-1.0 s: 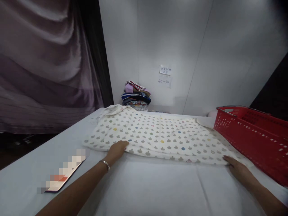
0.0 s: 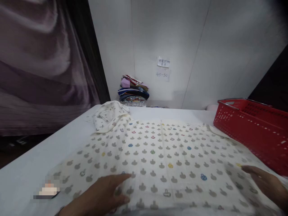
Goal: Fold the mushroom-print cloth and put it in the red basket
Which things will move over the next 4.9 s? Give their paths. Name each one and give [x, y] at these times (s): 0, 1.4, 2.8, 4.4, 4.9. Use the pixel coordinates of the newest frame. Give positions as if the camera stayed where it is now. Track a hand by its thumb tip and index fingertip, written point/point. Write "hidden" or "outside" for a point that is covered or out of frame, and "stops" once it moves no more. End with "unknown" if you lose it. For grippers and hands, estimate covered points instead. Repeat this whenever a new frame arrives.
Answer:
cream mushroom-print cloth: [163, 157] [161, 154] [158, 168] [159, 172] [153, 174]
left hand: [123, 198]/[130, 174] [150, 120]/[150, 120] [156, 145]/[153, 147] [120, 153]/[119, 149] [113, 144]/[111, 144]
right hand: [248, 173]/[242, 170] [177, 121]/[175, 120] [176, 142]/[171, 137] [139, 142]/[141, 136] [132, 138]/[133, 137]

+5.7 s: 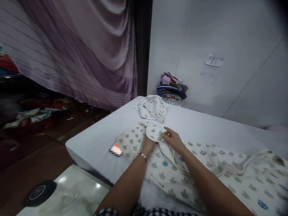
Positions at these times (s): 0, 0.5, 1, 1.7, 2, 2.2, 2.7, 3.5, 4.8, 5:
cream mushroom-print cloth: [198, 169] [198, 169] [202, 168] [202, 163] [202, 165] [202, 164] [201, 163] [201, 162] [215, 183] [198, 174]
left hand: [158, 133]/[156, 128] [156, 134]/[157, 128] [153, 131]/[156, 132] [158, 134]/[156, 137] [161, 139]/[160, 136] [162, 140]/[161, 139] [162, 138]/[162, 138] [162, 136]/[162, 141] [142, 111]/[142, 110] [140, 109]/[141, 109]
right hand: [162, 135]/[163, 127] [155, 146]/[152, 137] [174, 130]/[172, 131] [166, 144]/[166, 143] [163, 138]/[164, 132] [163, 140]/[163, 131] [171, 133]/[171, 125] [163, 144]/[162, 128] [178, 149]/[175, 131] [192, 153]/[188, 142]

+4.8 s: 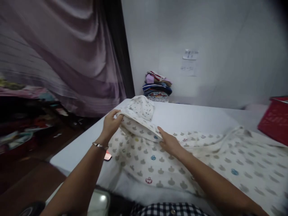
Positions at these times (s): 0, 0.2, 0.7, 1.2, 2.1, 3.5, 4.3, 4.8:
cream mushroom-print cloth: [191, 165] [178, 161] [182, 157] [181, 164] [178, 159] [178, 163] [179, 163] [182, 163]
left hand: [122, 115]/[122, 114] [120, 113]/[121, 113] [131, 125]/[130, 129] [140, 135]/[138, 138] [120, 169]/[123, 164] [140, 189]/[144, 181] [135, 174]/[140, 178] [138, 169]/[139, 162]
right hand: [162, 143]/[158, 127] [175, 143]/[172, 134] [203, 135]/[201, 138] [164, 146]/[160, 134] [155, 173]/[152, 174] [151, 188]/[147, 192] [154, 181]/[141, 180] [148, 164]/[147, 167]

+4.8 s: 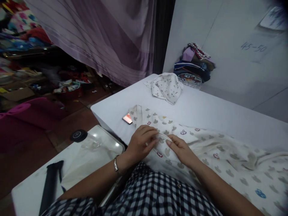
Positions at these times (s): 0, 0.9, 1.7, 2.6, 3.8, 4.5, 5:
cream mushroom-print cloth: [207, 156] [206, 155] [222, 164] [215, 165] [217, 162] [226, 169] [222, 170]
left hand: [158, 141]/[159, 135] [159, 139]/[156, 140] [163, 135]/[161, 135] [141, 131]/[146, 130] [139, 129]/[143, 127] [197, 135]/[202, 131] [192, 131]/[190, 132]
right hand: [167, 140]/[164, 142] [166, 144]/[162, 142] [169, 147]/[166, 136] [204, 154]/[198, 151] [222, 150]/[218, 150] [203, 138]/[198, 138] [203, 140]/[201, 134]

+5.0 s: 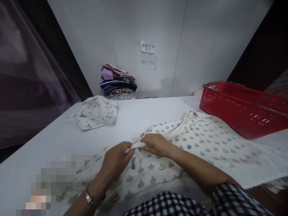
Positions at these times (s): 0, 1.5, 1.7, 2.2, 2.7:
cream mushroom-print cloth: [164, 161] [157, 158] [157, 157] [157, 158] [157, 155]
left hand: [131, 148]/[132, 149] [123, 150]/[124, 152] [121, 150]/[123, 152] [122, 151]/[123, 155] [124, 149]/[125, 154]
right hand: [144, 148]/[141, 143] [176, 139]/[175, 139] [176, 140]/[177, 141] [180, 136]/[183, 138] [180, 132]/[183, 134]

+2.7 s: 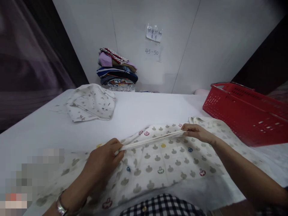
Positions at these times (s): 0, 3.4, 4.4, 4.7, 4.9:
cream mushroom-print cloth: [158, 159] [137, 160] [144, 169] [145, 165] [148, 159]
left hand: [120, 150]/[121, 154] [82, 134]/[80, 132] [159, 146]/[159, 138] [152, 140]/[153, 140] [144, 133]/[145, 134]
right hand: [184, 135]/[186, 137] [193, 138]/[194, 138] [160, 141]/[157, 141] [171, 148]/[167, 140] [187, 145]/[184, 137]

